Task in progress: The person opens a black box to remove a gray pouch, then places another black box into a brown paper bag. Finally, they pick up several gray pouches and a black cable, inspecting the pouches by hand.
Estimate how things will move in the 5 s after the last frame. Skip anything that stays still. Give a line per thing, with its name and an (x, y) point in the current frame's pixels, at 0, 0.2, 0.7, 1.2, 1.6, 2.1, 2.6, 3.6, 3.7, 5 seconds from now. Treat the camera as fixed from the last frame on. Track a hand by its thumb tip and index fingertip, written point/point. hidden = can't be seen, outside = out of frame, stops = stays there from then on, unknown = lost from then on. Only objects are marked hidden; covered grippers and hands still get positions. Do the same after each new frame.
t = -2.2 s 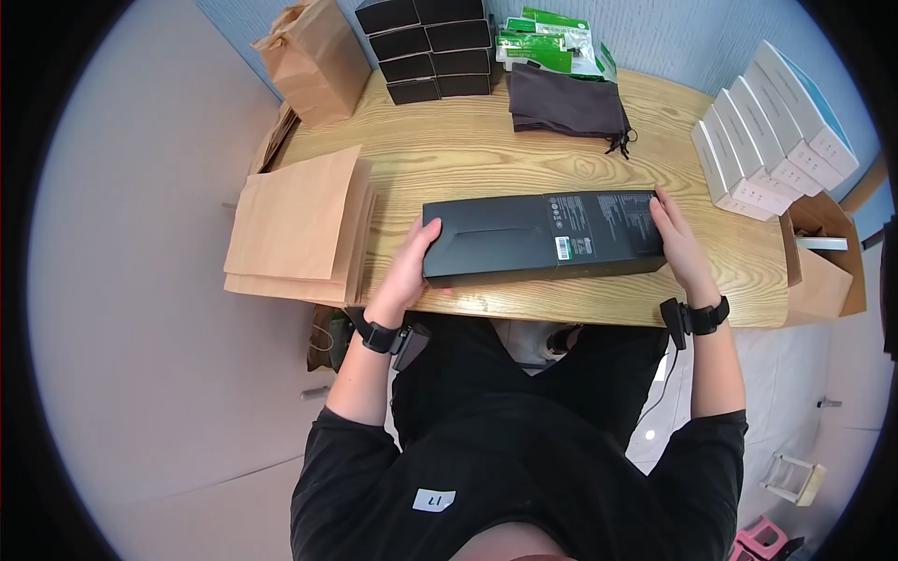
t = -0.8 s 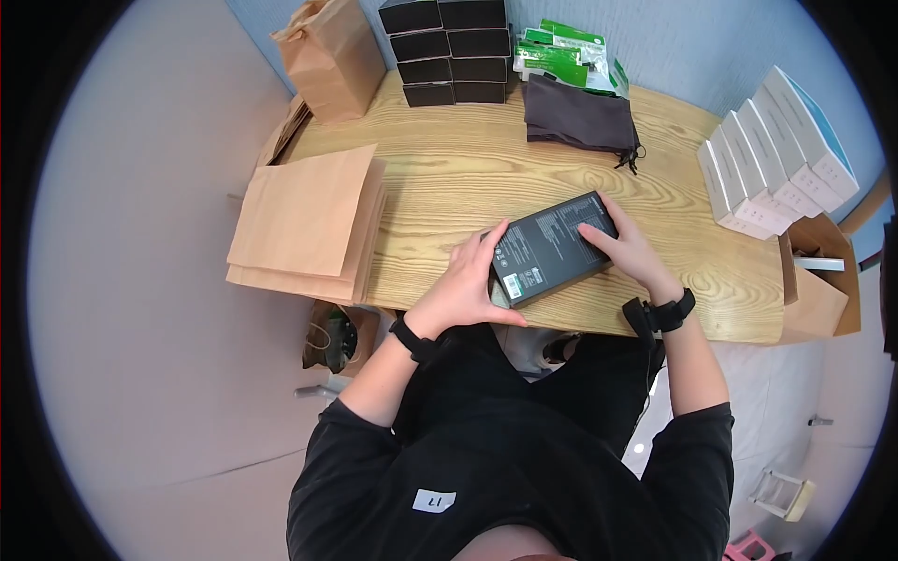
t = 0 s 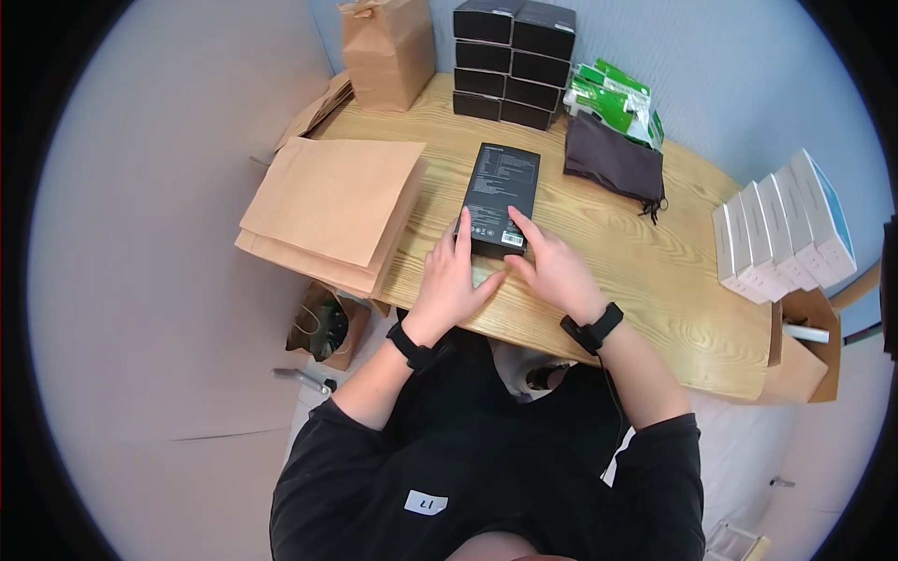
black box with printed sleeve: (501, 196) (478, 186) (458, 162) (469, 153) (491, 144) (502, 146) (414, 85) (428, 110) (431, 111) (437, 78)
left hand: (498, 277)/(461, 209) (484, 275)/(444, 209) (461, 381)/(484, 346) (483, 209)/(489, 151) (507, 192)/(491, 140) (512, 168)/(483, 122) (435, 89)/(404, 60) (435, 122)/(415, 97) (429, 124)/(412, 99) (442, 119)/(426, 95)
right hand: (510, 266)/(515, 209) (500, 243)/(498, 192) (482, 213)/(481, 165) (506, 211)/(504, 183) (510, 203)/(504, 196) stops

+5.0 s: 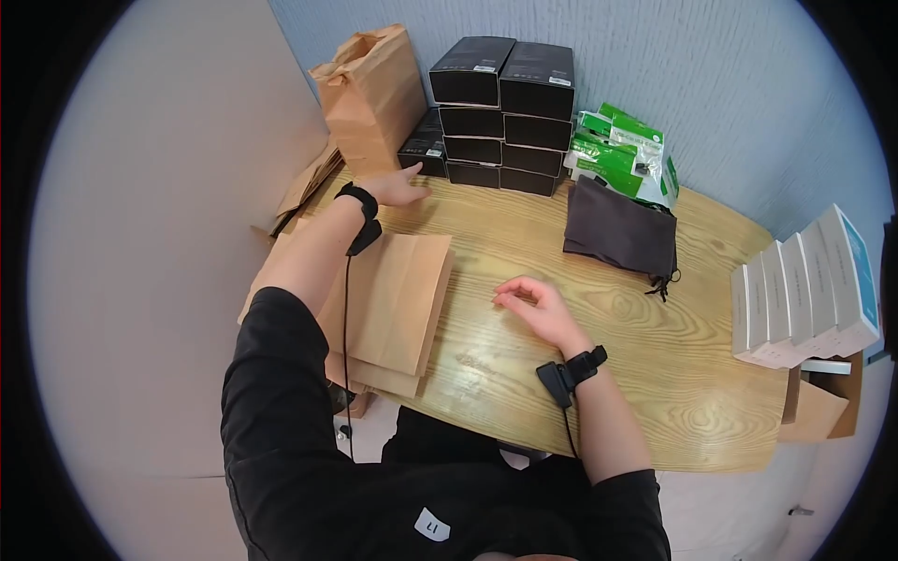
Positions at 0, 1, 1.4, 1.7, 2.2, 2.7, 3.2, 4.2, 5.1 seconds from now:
stack of flat brown paper bags: (368, 302) (334, 305) (340, 300) (351, 309) (348, 267) (370, 265) (381, 265) (280, 176) (300, 170)
left hand: (431, 195)/(415, 164) (277, 276)/(273, 290) (288, 285)/(288, 298) (299, 298)/(301, 299) (299, 292)/(296, 273) (320, 303)/(319, 287) (324, 293)/(332, 281) (276, 197)/(283, 196) (267, 141)/(262, 131)
right hand: (503, 299)/(498, 295) (386, 333)/(407, 312) (400, 318)/(421, 294) (410, 325)/(424, 297) (438, 296)/(449, 262) (457, 281)/(467, 244) (466, 266)/(462, 255) (469, 268)/(455, 275) (468, 270)/(457, 276)

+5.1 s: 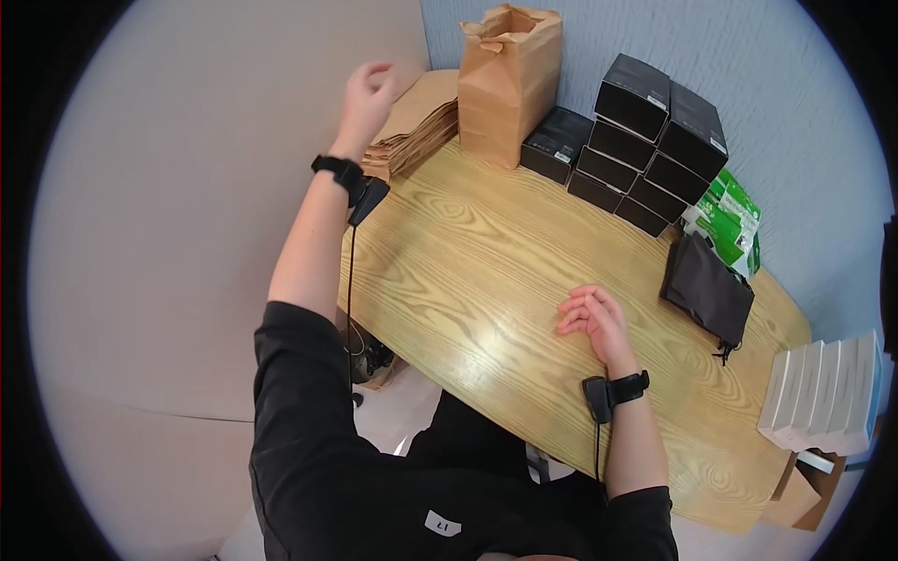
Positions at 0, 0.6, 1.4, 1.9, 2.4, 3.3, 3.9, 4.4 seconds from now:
open brown paper bag: (508, 86) (522, 84) (533, 81) (533, 84) (530, 84) (500, 231) (521, 330) (536, 305)
left hand: (394, 79)/(387, 66) (499, 75)/(494, 28) (170, 21)/(169, 23) (494, 52)/(500, 7) (505, 61)/(491, 60) (508, 238)/(494, 236) (510, 500)/(503, 474) (466, 398)/(470, 338)
right hand: (588, 294)/(572, 295) (582, 299)/(571, 297) (579, 301)/(568, 298) (578, 301)/(567, 297) (577, 300)/(566, 297) (597, 295)/(585, 293) (560, 299)/(554, 259) (531, 314)/(533, 283)

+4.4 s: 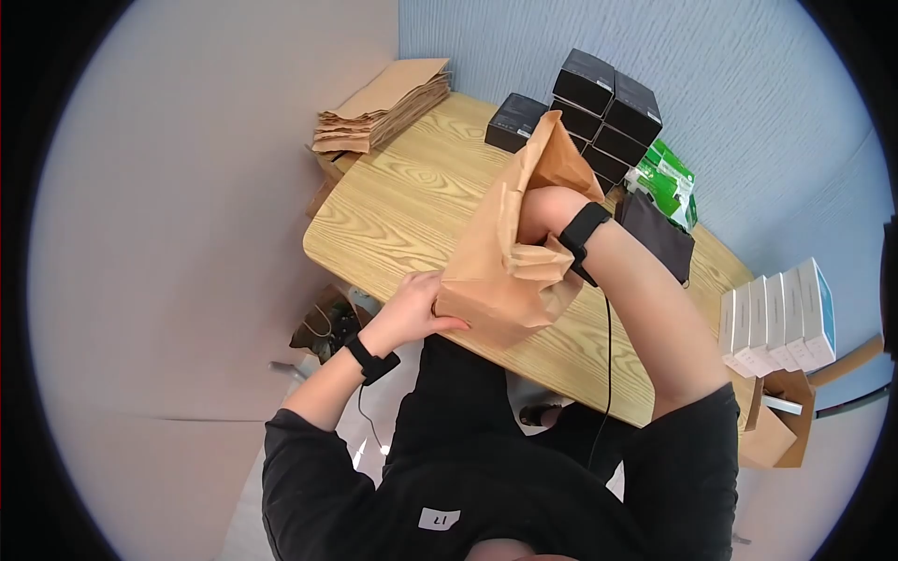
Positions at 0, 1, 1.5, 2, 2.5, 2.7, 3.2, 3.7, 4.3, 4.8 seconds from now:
open brown paper bag: (512, 245) (598, 301) (589, 306) (597, 283) (596, 275) (576, 277) (550, 260) (544, 249) (541, 251) (499, 230)
black box with printed sleeve: hidden hidden hidden hidden hidden hidden (609, 349) hidden hidden (607, 295)
left hand: (462, 328)/(461, 273) (505, 302)/(519, 296) (562, 262)/(534, 273) (623, 232)/(616, 246) (616, 212)/(612, 223) (560, 218)/(555, 229) (503, 210)/(499, 220) (486, 202)/(477, 218) (482, 211)/(479, 227) (440, 187)/(438, 197)
right hand: (511, 249)/(508, 228) (647, 327)/(649, 299) (661, 329)/(658, 318) (662, 324)/(647, 320) (653, 327)/(638, 319) (645, 329)/(630, 319) (632, 307)/(630, 297) (596, 342)/(616, 280) (624, 280)/(619, 280) (627, 298)/(621, 285)

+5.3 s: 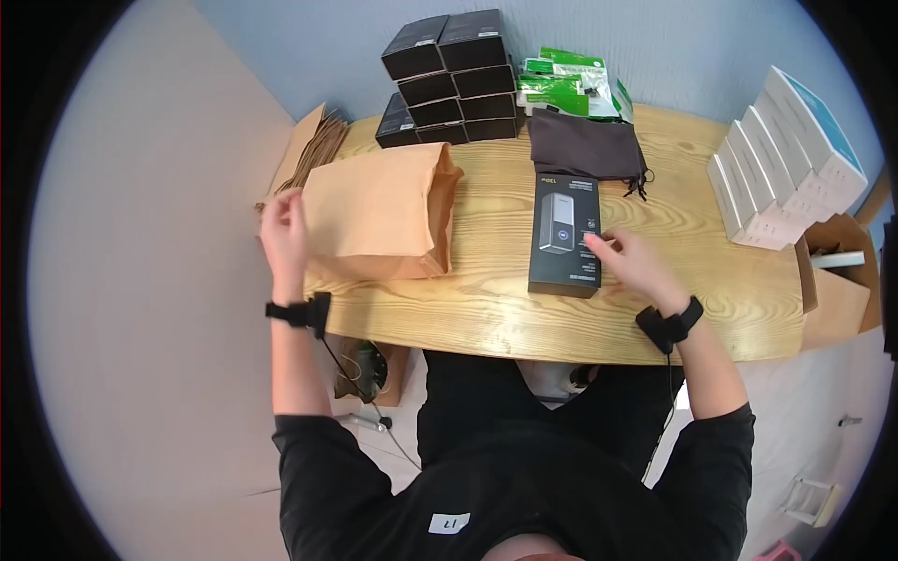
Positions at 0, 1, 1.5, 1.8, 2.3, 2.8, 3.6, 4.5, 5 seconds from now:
black box with printed sleeve: (565, 234) (588, 224) (565, 211) (558, 232) (549, 230) (546, 222) (555, 210) (566, 211) (572, 223)
left hand: (299, 201)/(303, 197) (530, 234)/(535, 201) (495, 190)/(529, 226) (517, 204)/(516, 229) (518, 210)/(517, 192) (522, 214)/(514, 186) (498, 199)/(507, 184) (491, 190)/(507, 186) (491, 189)/(500, 187)
right hand: (590, 240)/(603, 228) (651, 173)/(611, 174) (618, 215)/(609, 213) (608, 267)/(592, 232) (610, 283)/(584, 231) (605, 251)/(596, 236) (614, 222)/(608, 208) (622, 229)/(613, 223) (632, 247)/(617, 242)

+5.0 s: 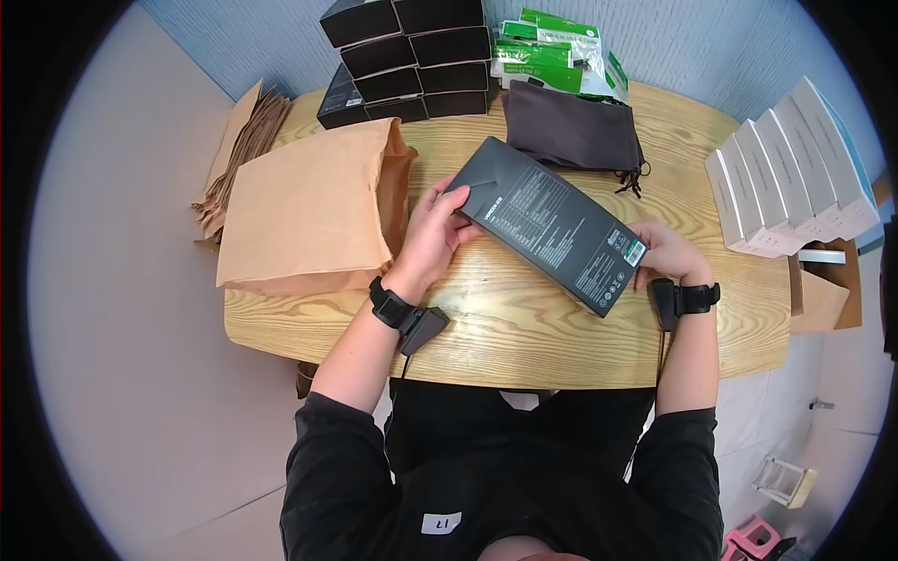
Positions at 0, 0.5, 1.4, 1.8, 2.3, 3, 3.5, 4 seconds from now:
black box with printed sleeve: (561, 233) (564, 233) (685, 253) (661, 269) stops
black inner box: (478, 175) (472, 173) (510, 232) (516, 243) (514, 246) (524, 242) (525, 246) (525, 253)
left hand: (458, 186)/(468, 180) (466, 184)/(469, 179) (461, 188)/(463, 185) (474, 204)/(462, 180) (466, 203)/(459, 168) (512, 247)/(485, 180) (518, 260)/(489, 181) (488, 223)/(501, 187)
right hand: (627, 258)/(609, 251) (617, 252)/(602, 233) (721, 272)/(722, 268) (669, 287)/(677, 265) (560, 306)/(574, 242) (540, 296)/(568, 225) (574, 266)/(578, 230) (568, 265)/(582, 208)

